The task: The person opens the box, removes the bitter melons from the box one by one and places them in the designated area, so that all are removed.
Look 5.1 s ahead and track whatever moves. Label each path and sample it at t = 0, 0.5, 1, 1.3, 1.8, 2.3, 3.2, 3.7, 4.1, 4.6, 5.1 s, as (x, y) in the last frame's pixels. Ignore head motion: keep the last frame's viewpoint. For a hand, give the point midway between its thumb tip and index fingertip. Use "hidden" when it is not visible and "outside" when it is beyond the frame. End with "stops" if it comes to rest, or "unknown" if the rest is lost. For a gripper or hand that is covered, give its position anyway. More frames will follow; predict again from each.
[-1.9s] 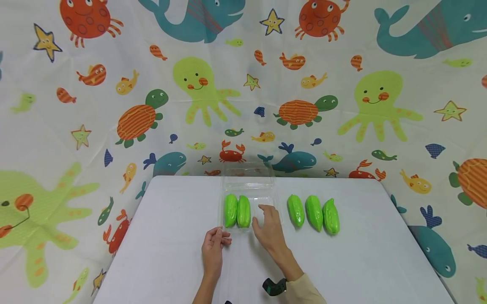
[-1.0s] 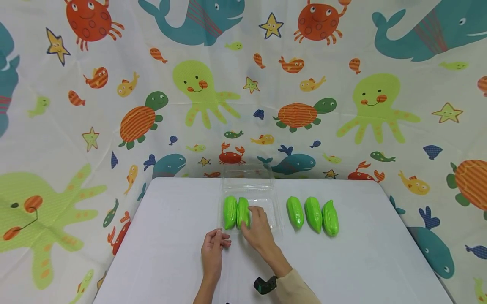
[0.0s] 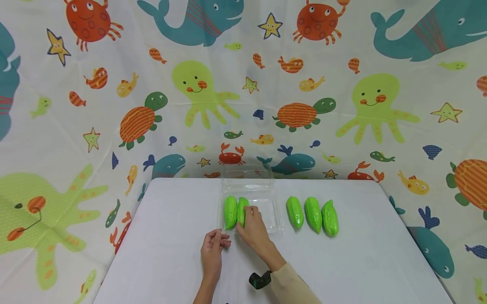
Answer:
green bitter melon: (243, 212) (243, 212) (242, 211) (242, 212) (244, 211) (244, 211) (245, 212) (246, 209) (249, 204) (257, 199) (267, 197)
right hand: (237, 216) (238, 216) (238, 216) (239, 216) (242, 216) (243, 217) (244, 217) (245, 216) (248, 210) (256, 207) (265, 204)

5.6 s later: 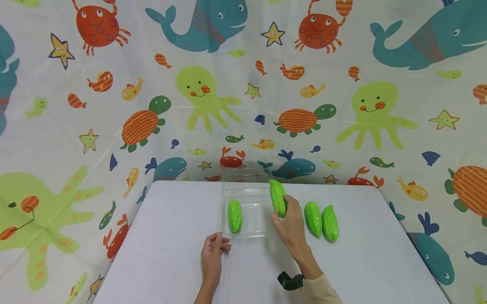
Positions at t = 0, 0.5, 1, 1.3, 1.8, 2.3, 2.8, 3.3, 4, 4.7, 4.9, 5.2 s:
green bitter melon: (278, 198) (292, 197) (306, 197) (309, 198) (320, 199) (327, 200) (332, 203) (334, 205) (331, 210) (334, 208) (337, 209) (342, 210)
right hand: (277, 205) (290, 203) (304, 204) (308, 205) (319, 207) (326, 209) (332, 211) (334, 213) (330, 217) (334, 217) (337, 217) (342, 219)

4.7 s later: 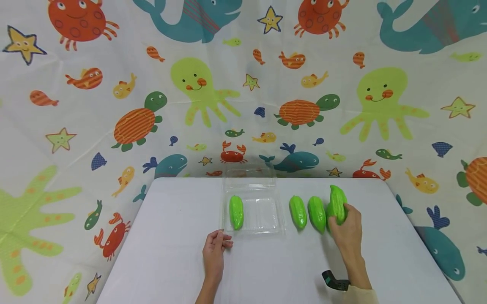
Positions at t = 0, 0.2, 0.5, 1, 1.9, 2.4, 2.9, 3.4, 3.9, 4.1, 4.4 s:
green bitter melon: (338, 204) (341, 205) (346, 207) (352, 210) (349, 215) (348, 216) (351, 221) stops
right hand: (338, 213) (341, 213) (347, 215) (353, 218) (352, 223) (353, 223) (355, 222) (355, 215) (352, 211) (351, 210) (348, 209)

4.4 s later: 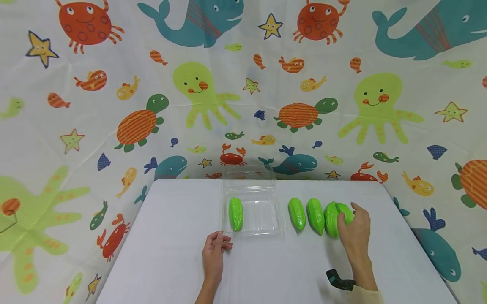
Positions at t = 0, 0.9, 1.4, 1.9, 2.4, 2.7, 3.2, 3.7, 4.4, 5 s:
right hand: (346, 210) (333, 207) (326, 206) (320, 206) (317, 207) (315, 207) (309, 208) (301, 206) (280, 205) (265, 207)

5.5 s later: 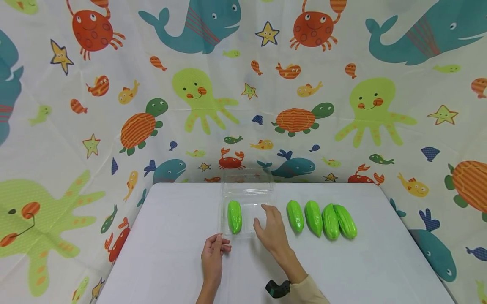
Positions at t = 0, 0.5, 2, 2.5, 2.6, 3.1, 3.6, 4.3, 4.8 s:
green bitter melon: (234, 216) (234, 216) (233, 215) (233, 213) (233, 213) (233, 211) (237, 206) (248, 197) (260, 197)
right hand: (254, 213) (245, 215) (230, 214) (231, 215) (232, 215) (233, 215) (237, 210) (247, 201) (259, 201)

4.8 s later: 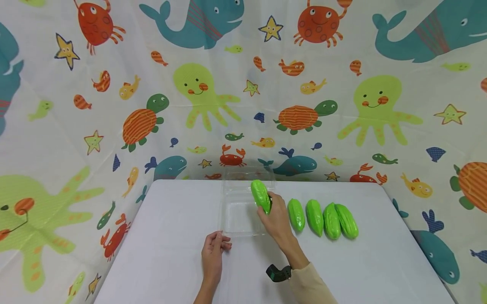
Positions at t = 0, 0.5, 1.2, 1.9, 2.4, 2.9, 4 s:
green bitter melon: (261, 196) (276, 198) (298, 198) (332, 198) (347, 199) (360, 202) (361, 214)
right hand: (260, 200) (275, 202) (298, 202) (333, 204) (349, 204) (362, 207) (365, 221)

